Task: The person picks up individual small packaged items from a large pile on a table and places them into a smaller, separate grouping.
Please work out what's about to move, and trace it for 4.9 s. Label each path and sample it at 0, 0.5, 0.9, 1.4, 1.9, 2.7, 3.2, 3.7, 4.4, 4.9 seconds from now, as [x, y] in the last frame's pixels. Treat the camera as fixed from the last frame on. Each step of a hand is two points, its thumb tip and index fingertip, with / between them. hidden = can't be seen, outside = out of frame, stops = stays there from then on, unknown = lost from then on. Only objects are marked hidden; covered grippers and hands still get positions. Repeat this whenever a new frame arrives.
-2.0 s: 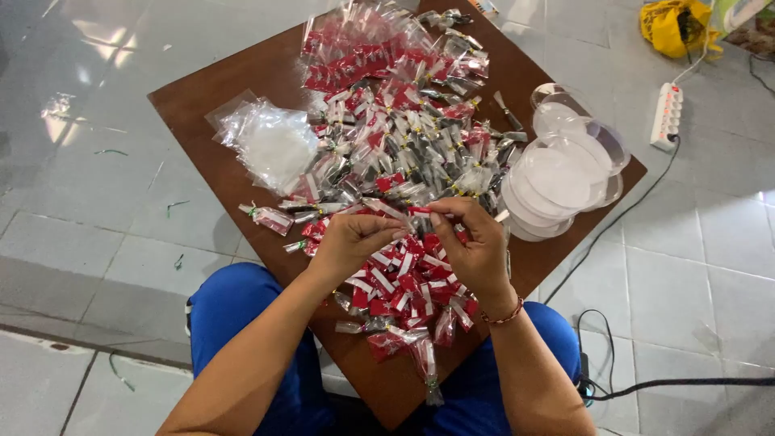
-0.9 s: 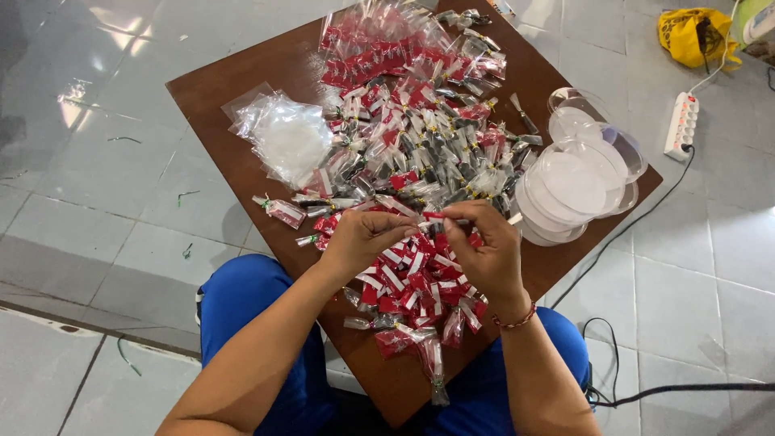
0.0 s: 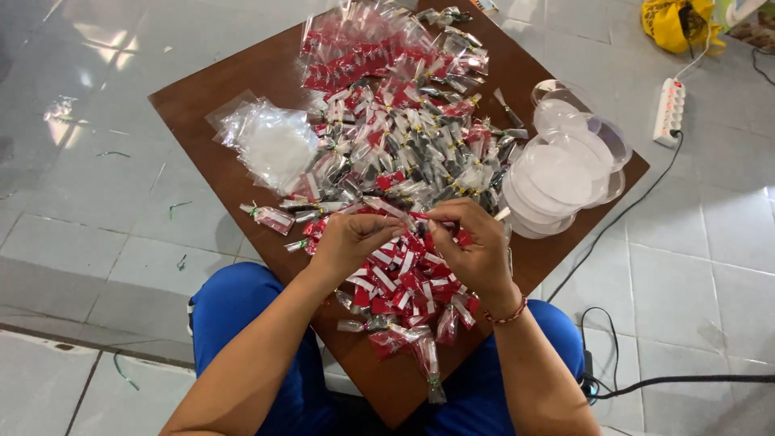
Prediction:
left hand: [400, 231]/[402, 225] [399, 235]/[403, 228] [399, 237]/[404, 229] [400, 237]/[406, 230] [403, 234]/[409, 227] [409, 360]/[449, 271] unknown
right hand: [432, 219]/[425, 216] [423, 228]/[413, 223] [421, 234]/[419, 216] [424, 229]/[420, 222] [414, 239]/[418, 235] [440, 211]/[443, 207] [428, 215]/[432, 216] [428, 213]/[430, 214] [438, 199]/[436, 202] [426, 232]/[422, 219]

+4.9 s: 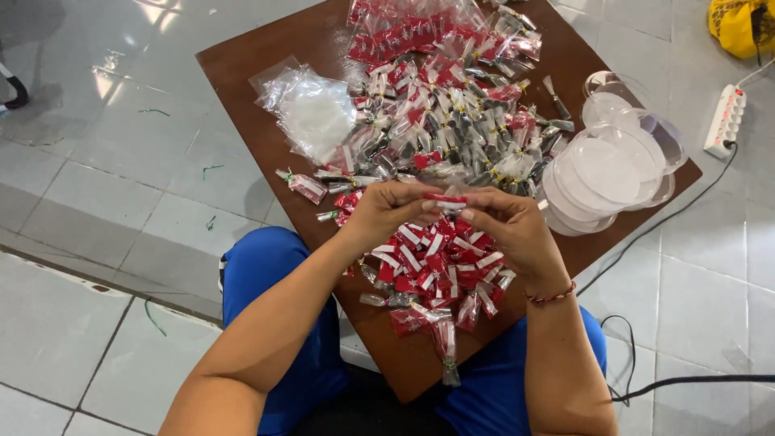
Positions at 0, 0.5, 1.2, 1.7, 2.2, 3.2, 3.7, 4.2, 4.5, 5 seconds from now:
clear plastic bag with red packets: [446, 201] [452, 197] [445, 200] [445, 203] [446, 211] [434, 210] [389, 157] [402, 166] [402, 166] [422, 187]
small red packet with white label: hidden hidden hidden hidden hidden hidden hidden [451, 215] [446, 208] [480, 176]
left hand: [433, 203]/[442, 188] [422, 188]/[435, 183] [424, 193]/[435, 186] [432, 208]/[440, 192] [435, 217]/[442, 200] [443, 217]/[446, 202] [389, 158]/[391, 150] [401, 167]/[402, 158] [403, 169]/[405, 160] [423, 185]/[423, 176]
right hand: [461, 214]/[458, 201] [475, 207]/[476, 198] [465, 206]/[473, 198] [458, 213]/[464, 203] [458, 218]/[458, 212] [451, 216]/[447, 212] [466, 202]/[467, 195] [435, 220]/[447, 211] [440, 217]/[452, 212] [484, 182]/[483, 175]

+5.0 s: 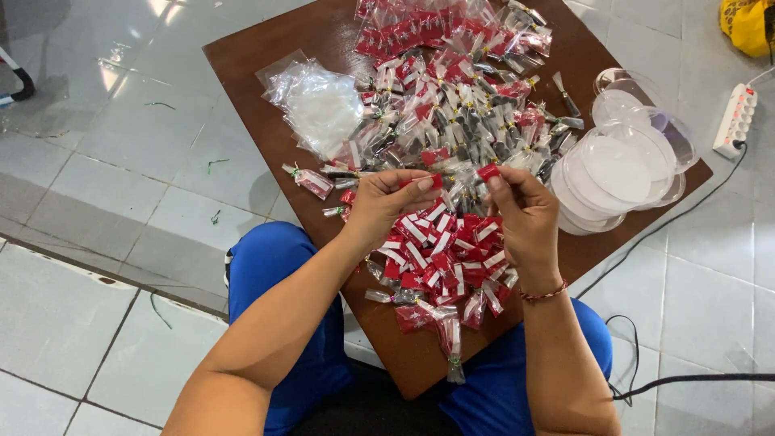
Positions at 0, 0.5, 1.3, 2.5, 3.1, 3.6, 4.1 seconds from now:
clear plastic bag with red packets: [429, 184] [436, 196] [436, 201] [439, 202] [439, 202] stops
small red packet with white label: [488, 173] [476, 180] [459, 193] [449, 200] [443, 201] hidden hidden
left hand: [430, 182]/[430, 173] [443, 198]/[443, 186] [445, 208]/[446, 193] [446, 212]/[449, 196] [446, 210]/[449, 200] [451, 217]/[455, 205] [451, 218]/[455, 209]
right hand: [492, 179]/[491, 172] [481, 185]/[491, 178] [481, 195]/[483, 184] [462, 204]/[465, 192] [457, 203]/[464, 194] [459, 210]/[459, 186] [456, 210]/[463, 194]

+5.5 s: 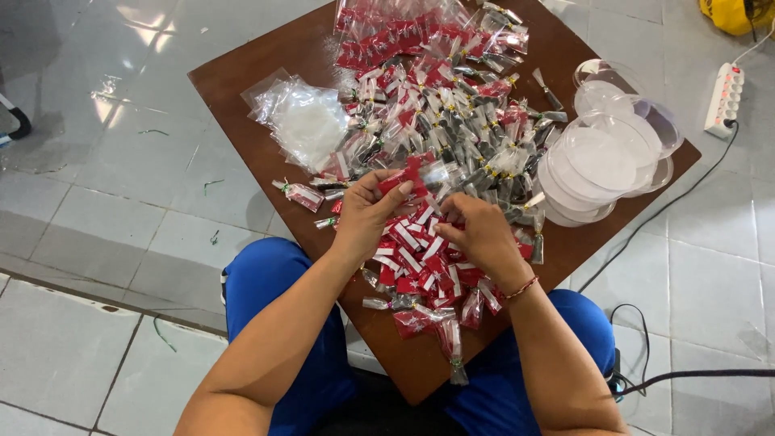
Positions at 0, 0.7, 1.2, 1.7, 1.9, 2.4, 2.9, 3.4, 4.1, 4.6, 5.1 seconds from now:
clear plastic bag with red packets: [404, 183] [405, 187] [412, 192] [416, 196] [420, 198] [424, 204] [427, 210] [431, 209] [434, 211] stops
small red packet with white label: hidden [470, 205] [480, 167] [462, 180] [457, 184] [457, 186] [454, 192] [447, 198] [443, 200] [444, 206] [437, 210]
left hand: [410, 184]/[407, 172] [412, 184]/[408, 177] [415, 190]/[414, 182] [420, 192]/[420, 183] [425, 199]/[425, 188] [428, 204]/[428, 192] [428, 212]/[429, 199] [426, 207]/[430, 196] [429, 213]/[433, 207] [433, 219]/[437, 212] [433, 225]/[437, 212]
right hand: [436, 231]/[441, 216] [477, 183]/[477, 176] [488, 178]/[496, 168] [474, 185]/[478, 176] [471, 189]/[480, 175] [468, 193]/[478, 179] [462, 202]/[481, 176] [453, 208]/[473, 174] [454, 207]/[475, 181] [451, 208]/[450, 191] [451, 210]/[456, 200]

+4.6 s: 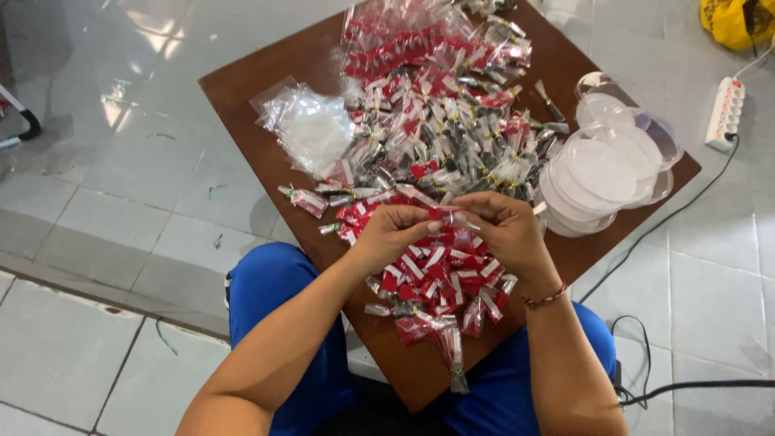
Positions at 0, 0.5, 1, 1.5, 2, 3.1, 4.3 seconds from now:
right hand: [454, 215]/[453, 199] [454, 218]/[458, 207] [453, 219]/[446, 212] [450, 224]/[452, 217] [452, 233]/[451, 211] [451, 218]/[447, 207] [455, 232]/[448, 220]

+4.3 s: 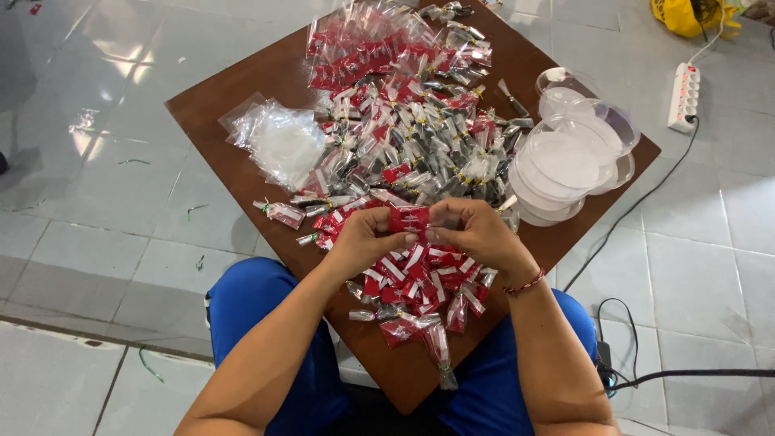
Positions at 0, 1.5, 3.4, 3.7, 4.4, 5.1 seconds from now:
right hand: [428, 231]/[421, 220] [421, 213]/[416, 198] [425, 211]/[420, 201] [430, 211]/[423, 199] [421, 224]/[413, 214] [423, 224]/[423, 194]

